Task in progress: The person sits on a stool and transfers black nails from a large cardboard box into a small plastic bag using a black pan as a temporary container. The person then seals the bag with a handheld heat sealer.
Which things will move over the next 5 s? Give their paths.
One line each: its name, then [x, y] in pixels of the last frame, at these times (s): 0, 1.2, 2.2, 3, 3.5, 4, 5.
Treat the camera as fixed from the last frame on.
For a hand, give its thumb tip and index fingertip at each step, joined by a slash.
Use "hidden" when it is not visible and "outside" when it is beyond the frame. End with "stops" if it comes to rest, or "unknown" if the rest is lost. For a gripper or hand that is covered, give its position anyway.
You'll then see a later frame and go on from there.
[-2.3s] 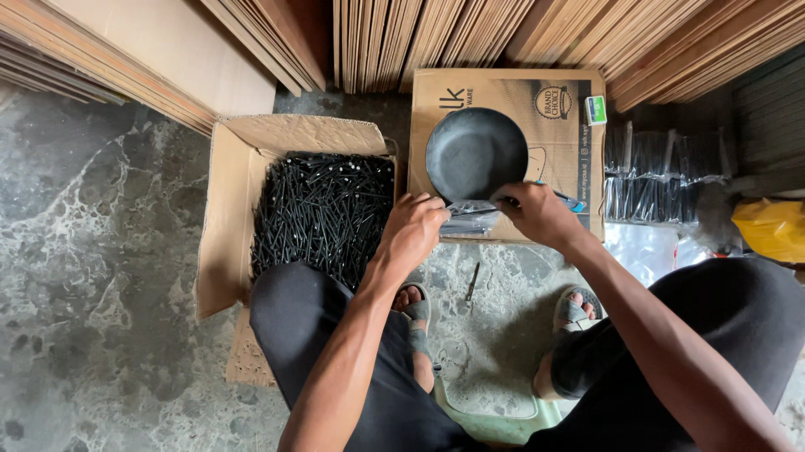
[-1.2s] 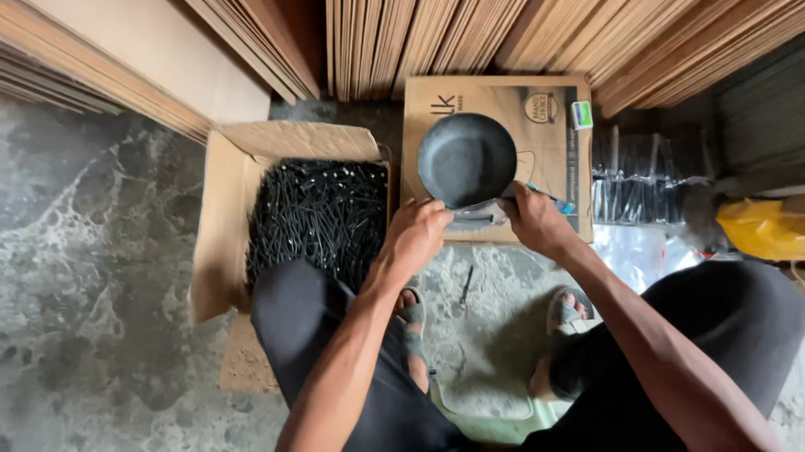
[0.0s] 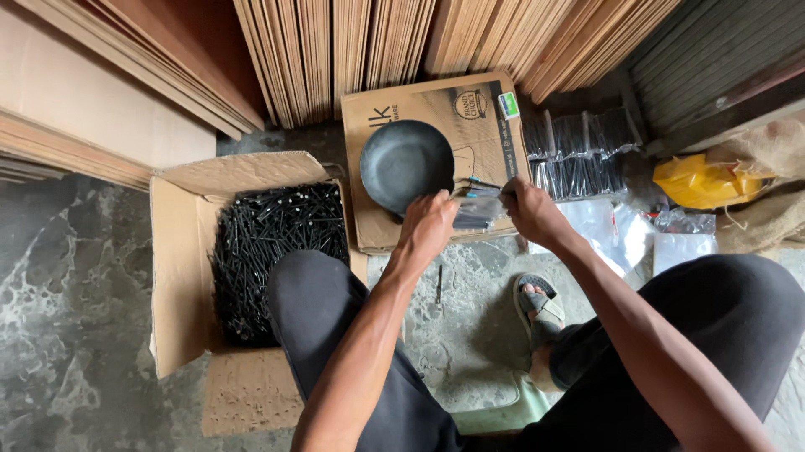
small clear plastic bag of black nails: [477, 210] [486, 213] [499, 203] [499, 207] [498, 206] [494, 201] [511, 197]
left hand: [447, 228]/[450, 220] [470, 212]/[468, 208] [477, 200]/[474, 199] [468, 202]/[481, 198] [481, 203]/[485, 203] [485, 214]/[475, 194] [504, 192]/[502, 186]
right hand: [504, 201]/[500, 198] [494, 227]/[500, 200] [525, 206]/[523, 197] [527, 199]/[522, 192] [506, 212]/[505, 206] [515, 202]/[515, 195] [523, 192]/[523, 186]

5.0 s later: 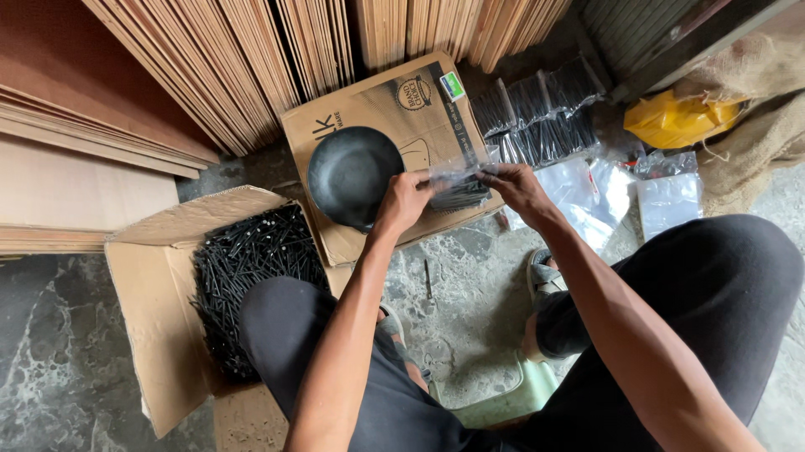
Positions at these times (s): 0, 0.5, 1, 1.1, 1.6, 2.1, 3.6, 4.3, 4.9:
left hand: [447, 187]/[445, 180] [444, 185]/[451, 176] [446, 202]/[447, 195] [444, 193]/[447, 186] [434, 199]/[449, 190] [429, 201]/[454, 202] [441, 201]/[438, 176] [431, 198]/[437, 197] [433, 198]/[436, 196]
right hand: [471, 179]/[470, 173] [489, 187]/[482, 181] [483, 172]/[478, 165] [478, 186]/[474, 169] [486, 186]/[480, 180] [492, 190]/[481, 191] [473, 197]/[473, 187] stops

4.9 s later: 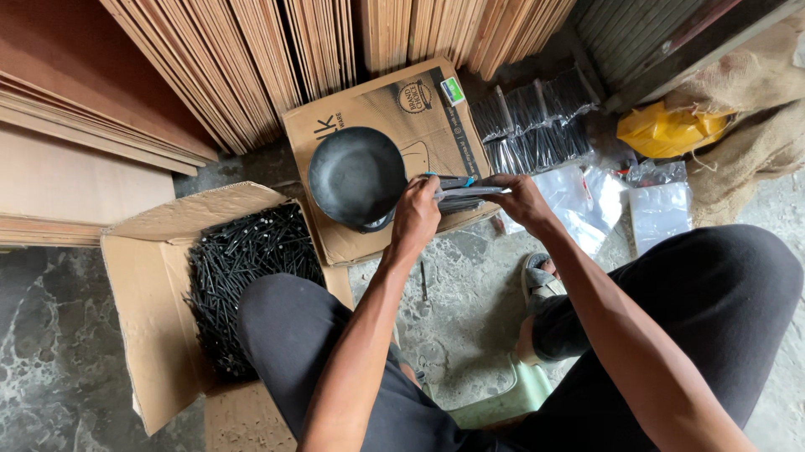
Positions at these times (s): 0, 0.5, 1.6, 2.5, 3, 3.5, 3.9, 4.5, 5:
left hand: [434, 198]/[437, 195] [435, 197]/[436, 196] [432, 193]/[449, 192] [445, 199]/[447, 185] [430, 201]/[450, 198] [432, 199]/[447, 199] [440, 203]/[443, 180] stops
right hand: [476, 198]/[472, 187] [479, 194]/[472, 184] [482, 197]/[474, 165] [476, 193]/[477, 191] [488, 198]/[478, 189] [494, 194]/[483, 192] [489, 195]/[487, 175] [482, 191]/[481, 185] [476, 193]/[479, 188]

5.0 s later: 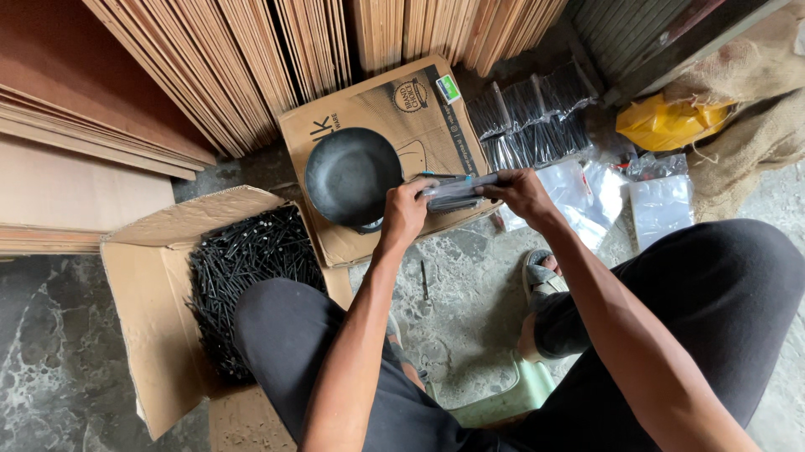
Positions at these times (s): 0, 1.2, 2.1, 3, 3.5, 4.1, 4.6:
left hand: [433, 193]/[441, 182] [432, 202]/[445, 193] [430, 198]/[443, 198] [436, 201]/[435, 185] [435, 200]/[442, 195] [432, 203]/[442, 203] [429, 200]/[445, 195]

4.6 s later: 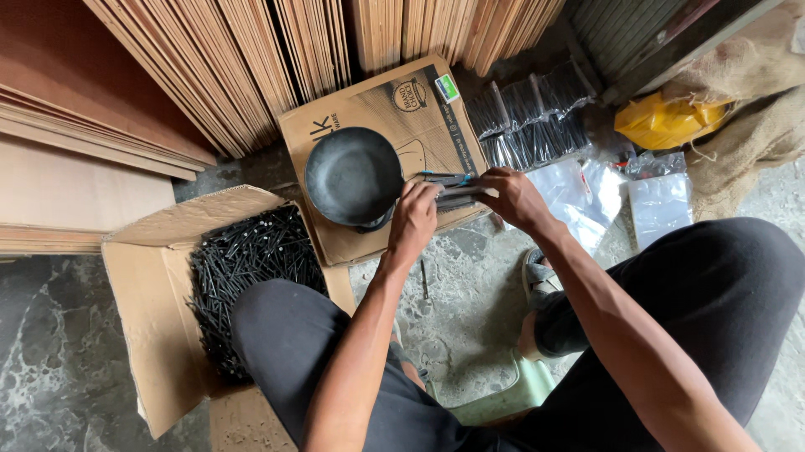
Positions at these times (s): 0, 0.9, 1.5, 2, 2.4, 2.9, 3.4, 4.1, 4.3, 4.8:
small clear plastic bag of black nails: [457, 197] [458, 197] [456, 196] [458, 195] [474, 198] [475, 193] [464, 199] [466, 191] [469, 193] [466, 198]
blue and metal stapler-style sealer: [447, 178] [447, 178] [447, 178] [447, 178] [447, 178] [447, 178] [440, 175] [504, 173] [502, 193] [489, 199]
left hand: [429, 198]/[444, 193] [442, 198]/[441, 199] [437, 196]/[446, 192] [440, 197]/[448, 195] [459, 202]/[463, 203] [463, 203]/[468, 201] [464, 205]/[469, 204] [468, 195]/[469, 195] stops
right hand: [471, 198]/[466, 190] [478, 190]/[470, 187] [468, 197]/[469, 190] [467, 197]/[465, 191] [475, 201]/[473, 194] [477, 201]/[473, 183] [440, 189]/[436, 161] [495, 192]/[503, 174] [493, 207]/[497, 181] [483, 214]/[482, 186]

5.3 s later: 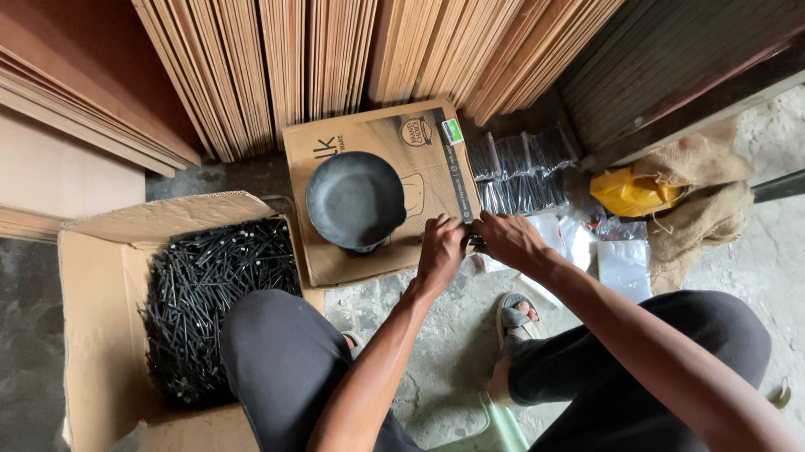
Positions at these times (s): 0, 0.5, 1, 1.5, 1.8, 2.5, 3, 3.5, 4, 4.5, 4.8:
small clear plastic bag of black nails: [467, 232] [468, 232] [465, 234] [463, 233] [455, 235] [451, 234] [446, 232] [447, 236] [445, 236] [439, 234] [437, 234]
blue and metal stapler-style sealer: [483, 235] [483, 234] [484, 234] [488, 223] [474, 227] [467, 235] [458, 236] [460, 237] [458, 236] [467, 221] [457, 232]
left hand: [469, 236]/[471, 238] [457, 239]/[465, 239] [461, 237]/[460, 237] [460, 236]/[462, 234] [451, 233]/[453, 233] [442, 239]/[447, 232] [441, 237]/[446, 233] [440, 244]/[437, 245] [442, 239]/[440, 240] [426, 243]/[434, 234] [421, 240]/[428, 232]
right hand: [482, 250]/[484, 233] [481, 244]/[487, 236] [477, 242]/[485, 240] [476, 239]/[479, 210] [472, 244]/[470, 219] [463, 254]/[464, 231] [464, 246]/[464, 236] [463, 247]/[465, 240] [462, 246]/[466, 240] [451, 231]/[452, 213] [446, 249]/[447, 226]

